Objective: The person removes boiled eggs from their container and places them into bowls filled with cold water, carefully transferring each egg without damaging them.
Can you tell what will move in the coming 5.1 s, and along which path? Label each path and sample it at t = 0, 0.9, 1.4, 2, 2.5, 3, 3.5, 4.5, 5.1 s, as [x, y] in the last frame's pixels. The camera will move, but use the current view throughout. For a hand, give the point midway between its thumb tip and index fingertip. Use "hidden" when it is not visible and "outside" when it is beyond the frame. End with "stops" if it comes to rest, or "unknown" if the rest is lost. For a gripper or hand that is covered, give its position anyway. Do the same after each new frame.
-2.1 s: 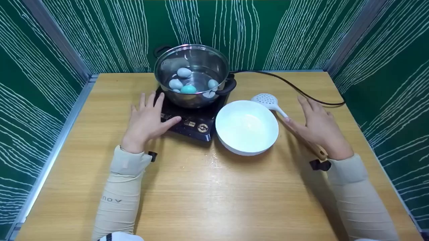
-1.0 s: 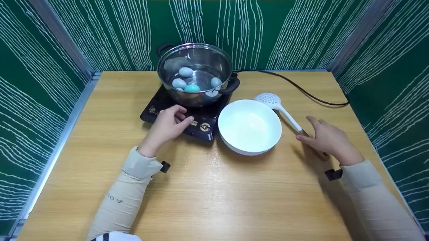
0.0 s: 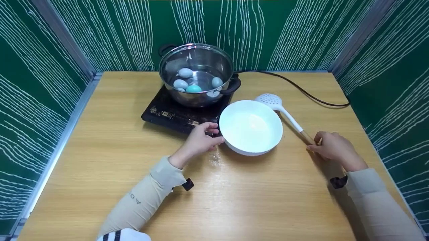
white slotted spoon with wooden handle: [288, 114] [290, 107] [295, 92] [286, 72] [277, 54] [259, 53] [246, 51] [227, 61] [218, 65]
right hand: [320, 146] [329, 132] [333, 121] [330, 104] [326, 85] [308, 69] [294, 57] [263, 60] [246, 67]

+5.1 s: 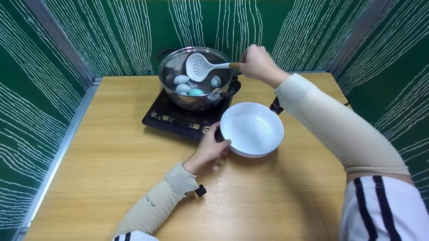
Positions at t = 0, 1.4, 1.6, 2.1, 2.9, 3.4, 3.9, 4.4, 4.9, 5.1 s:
white slotted spoon with wooden handle: [217, 66] [205, 86] [204, 81] [218, 68] [216, 76] [210, 87] [212, 84] [214, 78] [221, 72] [224, 72]
turquoise egg: [196, 93] [197, 92] [196, 90] [194, 89] [191, 89] [184, 93] [182, 88] [186, 78] [193, 71] [195, 71]
right hand: [246, 67] [239, 74] [243, 71] [253, 61] [249, 65] [244, 72] [248, 71] [254, 70] [264, 66] [267, 67]

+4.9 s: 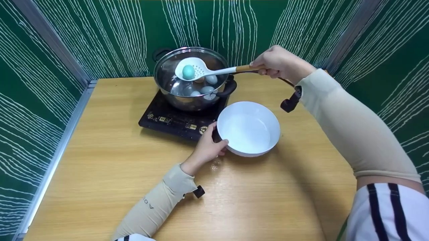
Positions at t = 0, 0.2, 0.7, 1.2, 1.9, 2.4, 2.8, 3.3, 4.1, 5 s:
white slotted spoon with wooden handle: [217, 72] [219, 72] [227, 69] [238, 67] [255, 67] [270, 69] [280, 74] [285, 89] [275, 115] [274, 105]
turquoise egg: [188, 72] [190, 72] [197, 69] [207, 67] [223, 65] [236, 67] [246, 72] [249, 90] [239, 128] [234, 134]
right hand: [259, 66] [262, 66] [273, 63] [286, 59] [307, 60] [324, 63] [334, 69] [338, 82] [322, 103] [323, 99]

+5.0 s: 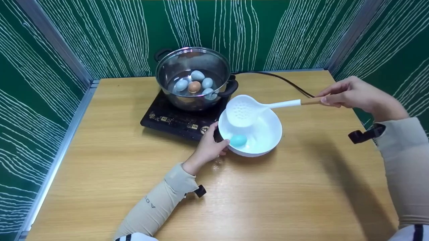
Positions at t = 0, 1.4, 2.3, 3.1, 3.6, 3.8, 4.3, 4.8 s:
white slotted spoon with wooden handle: [276, 105] [277, 60] [244, 61] [218, 67] [209, 71] [209, 74] [211, 79] [210, 87]
pale blue-grey egg: [181, 85] [181, 85] [181, 85] [181, 85] [181, 85] [181, 85] [181, 85] [175, 94]
right hand: [325, 99] [327, 61] [287, 56] [256, 66] [244, 70] [243, 72] [245, 72] [248, 75]

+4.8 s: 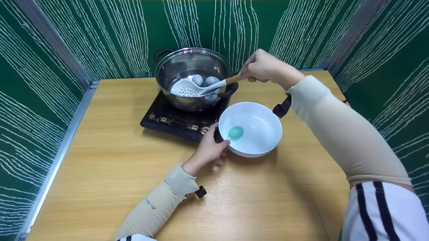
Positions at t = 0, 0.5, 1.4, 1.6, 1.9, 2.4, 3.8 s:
white slotted spoon with wooden handle: [210, 88] [208, 87] [217, 79] [220, 77] [226, 72] [235, 68] [266, 67]
pale blue-grey egg: [176, 94] [175, 88] [185, 76] [190, 74] [200, 71] [208, 65] [238, 64]
right hand: [248, 75] [248, 77] [262, 72] [265, 71] [272, 68] [282, 63] [319, 62]

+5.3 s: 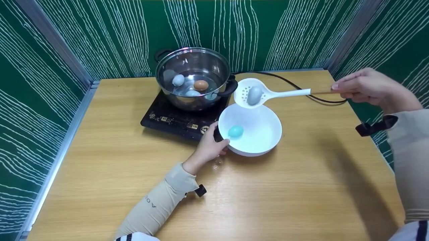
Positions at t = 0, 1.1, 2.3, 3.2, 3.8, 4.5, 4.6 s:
white slotted spoon with wooden handle: [283, 94] [280, 118] [282, 103] [292, 73] [281, 62] [254, 57] [251, 58]
pale blue-grey egg: [254, 95] [239, 133] [246, 138] stops
right hand: [337, 87] [329, 103] [335, 92] [345, 70] [332, 63] [301, 54] [297, 54]

